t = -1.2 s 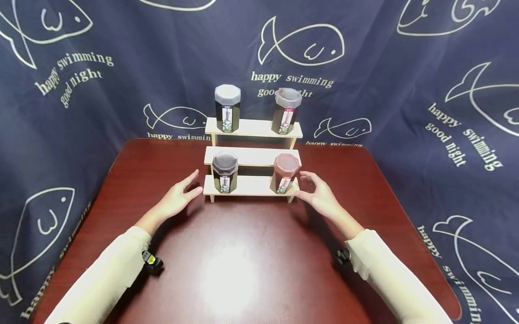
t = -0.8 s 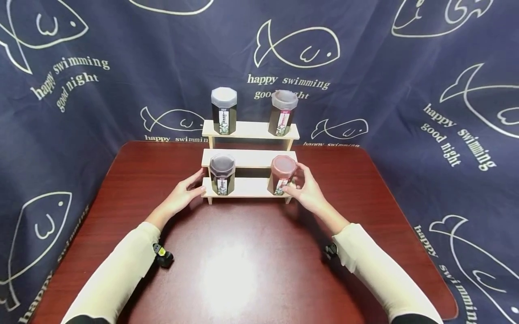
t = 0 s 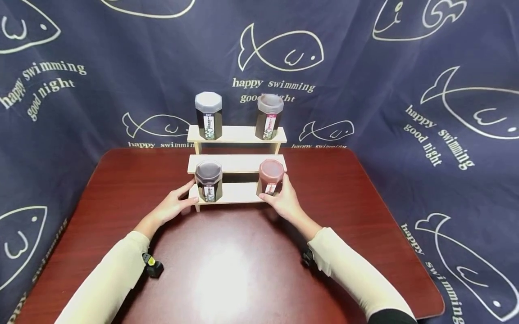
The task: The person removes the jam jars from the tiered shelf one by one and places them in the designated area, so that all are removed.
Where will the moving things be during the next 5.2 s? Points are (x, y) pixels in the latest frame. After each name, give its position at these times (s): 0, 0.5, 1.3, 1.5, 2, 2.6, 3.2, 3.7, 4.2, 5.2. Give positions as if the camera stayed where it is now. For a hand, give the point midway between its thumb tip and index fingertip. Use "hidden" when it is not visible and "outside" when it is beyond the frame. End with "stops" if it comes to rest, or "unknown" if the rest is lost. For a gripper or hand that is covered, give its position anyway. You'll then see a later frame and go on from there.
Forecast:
red jam jar with pinkish lid: (270, 178) (270, 178) (298, 177) (306, 171) (301, 165) (295, 161) stops
right hand: (273, 183) (272, 183) (301, 180) (309, 175) (305, 168) (300, 164) (300, 167) (307, 169) (289, 177) (215, 182)

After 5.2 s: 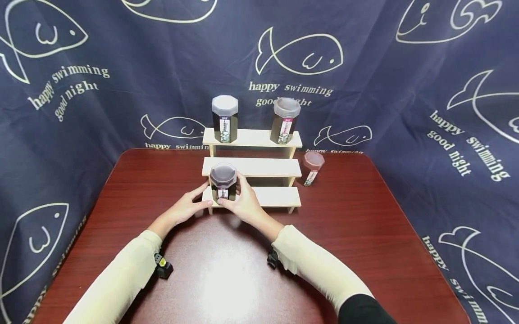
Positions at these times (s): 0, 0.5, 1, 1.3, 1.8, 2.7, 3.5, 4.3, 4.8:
dark jam jar with purple label: (223, 184) (223, 183) (224, 183) (228, 187) (255, 189) (309, 182) (346, 172) stops
right hand: (229, 185) (225, 184) (226, 184) (229, 188) (255, 191) (309, 182) (348, 171) stops

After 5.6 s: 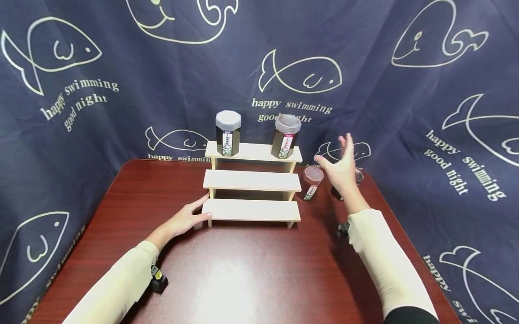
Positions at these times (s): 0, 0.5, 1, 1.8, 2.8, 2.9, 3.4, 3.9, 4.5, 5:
dark jam jar with pink label: (285, 137) (285, 137) (286, 135) (297, 140) (327, 197) (325, 200) (318, 210) (318, 212) (317, 214) (320, 218)
right hand: (338, 144) (295, 134) (288, 134) (299, 140) (328, 196) (327, 199) (322, 208) (321, 212) (325, 209) (322, 174)

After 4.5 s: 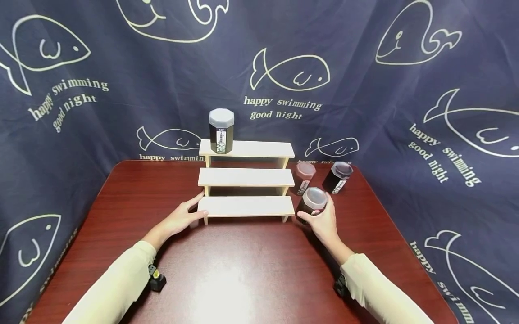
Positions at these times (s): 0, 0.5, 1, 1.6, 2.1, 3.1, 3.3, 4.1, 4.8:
dark jam jar with blue label: (221, 131) (221, 131) (221, 131) (221, 131) (221, 130) (228, 125) (241, 127) (336, 164) (358, 197)
right hand: (317, 203) (314, 169) (259, 140) (234, 131) (225, 131) (230, 127) (241, 128) (337, 166) (361, 197)

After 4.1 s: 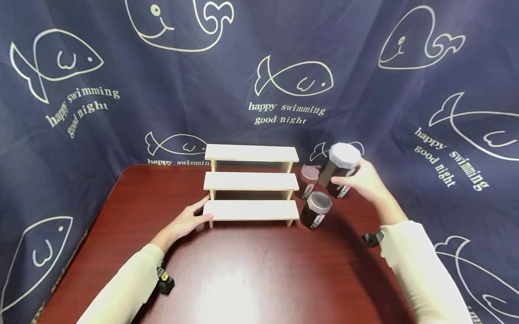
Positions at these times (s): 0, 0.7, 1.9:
dark jam jar with blue label: (340, 167) (363, 201) (359, 208)
right hand: (341, 169) (366, 200) (364, 208)

